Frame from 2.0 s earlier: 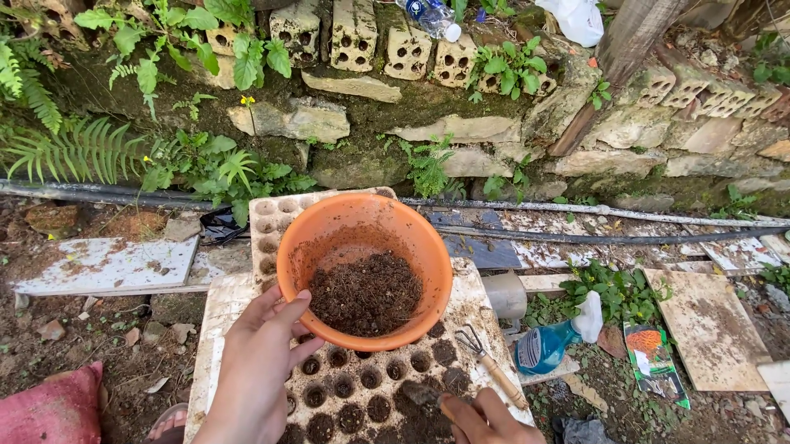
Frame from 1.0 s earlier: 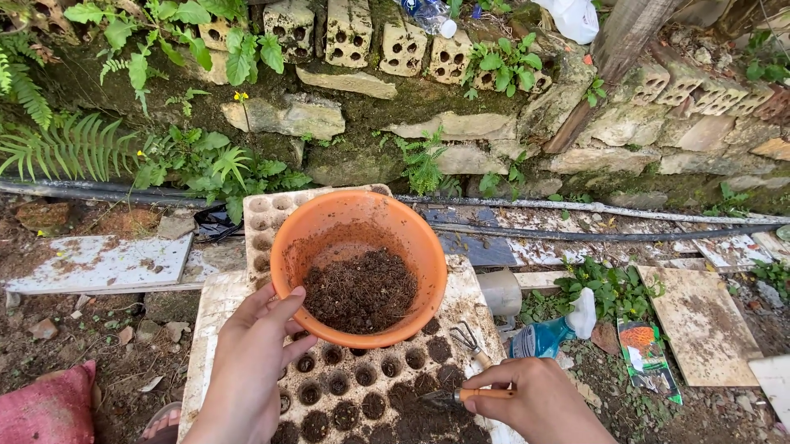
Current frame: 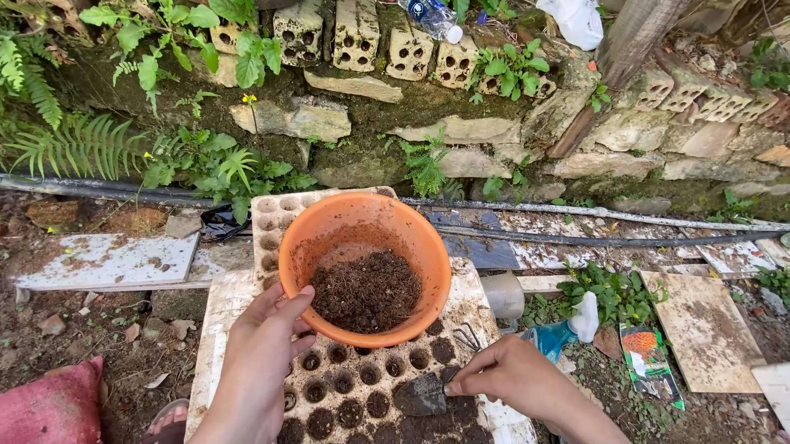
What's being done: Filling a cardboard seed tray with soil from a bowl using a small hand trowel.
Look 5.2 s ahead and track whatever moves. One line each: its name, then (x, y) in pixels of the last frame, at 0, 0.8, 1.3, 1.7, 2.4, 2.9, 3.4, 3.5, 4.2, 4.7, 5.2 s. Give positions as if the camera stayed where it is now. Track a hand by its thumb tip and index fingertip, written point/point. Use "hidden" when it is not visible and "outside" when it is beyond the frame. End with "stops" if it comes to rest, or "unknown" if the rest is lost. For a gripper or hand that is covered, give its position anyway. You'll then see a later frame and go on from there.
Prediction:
orange plastic bowl of soil: (365, 269) (367, 268) (370, 267) (315, 264) hidden hidden hidden (316, 275) stops
small hand trowel with wooden handle: (444, 390) (447, 385) (491, 334) (471, 258) (401, 191) (414, 184) (396, 178) (409, 195) (451, 394) (433, 404) (426, 407)
left hand: (310, 292)/(302, 281) (312, 289)/(299, 278) (303, 292)/(298, 276) (256, 287)/(236, 287) unknown
right hand: (456, 383)/(453, 383) (450, 385)/(455, 389) (505, 349)/(496, 337) (480, 281)/(484, 260) (406, 199)/(400, 193) (419, 194)/(419, 184) (399, 189)/(404, 178) (416, 204)/(417, 194) (461, 411)/(457, 392) (430, 431)/(431, 406) (437, 411)/(444, 417)

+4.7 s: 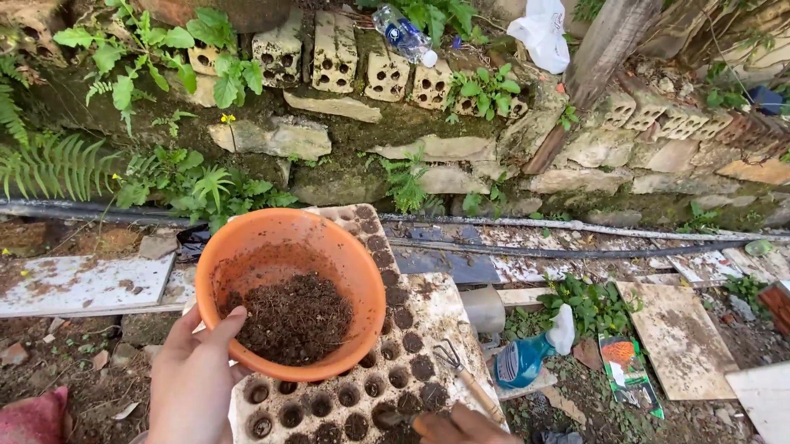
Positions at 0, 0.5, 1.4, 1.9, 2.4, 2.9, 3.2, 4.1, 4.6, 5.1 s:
small hand trowel with wooden handle: (412, 419) (405, 423) (419, 403) (445, 398) (431, 404) (437, 398) (426, 405) stops
left hand: (239, 307)/(222, 299) (236, 307)/(227, 301) (234, 309)/(231, 304) (233, 308)/(231, 305) (235, 307)/(232, 301) (238, 310)/(236, 305) (239, 306)/(235, 305) (238, 308)/(237, 305) (240, 308)/(239, 305) (240, 305)/(230, 298)
right hand: outside/(410, 422) (416, 427)/(423, 433) (429, 410)/(421, 400) (448, 394)/(451, 395) (436, 399)/(441, 405) (441, 392)/(446, 398) (434, 402)/(436, 402) (438, 397)/(439, 398) (433, 397)/(440, 400) (431, 402)/(443, 410)

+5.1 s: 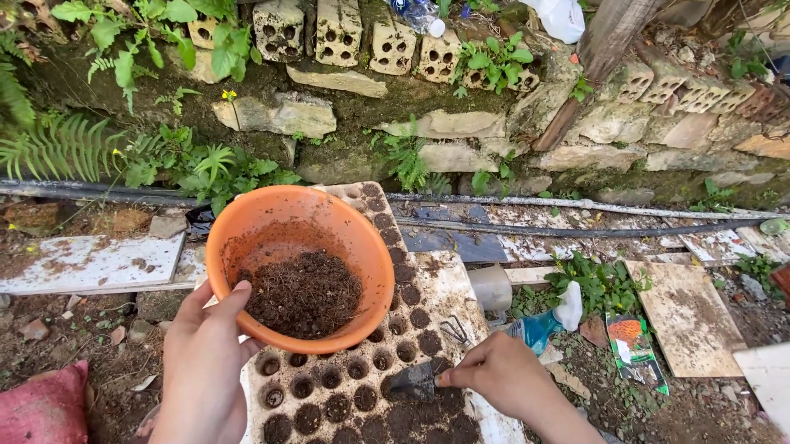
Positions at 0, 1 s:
orange plastic bowl of soil: (300, 269) (343, 278)
small hand trowel with wooden handle: (434, 381) (495, 333)
left hand: (244, 284)/(235, 277) (278, 289)/(268, 251)
right hand: (435, 379)/(447, 388) (506, 345)/(501, 337)

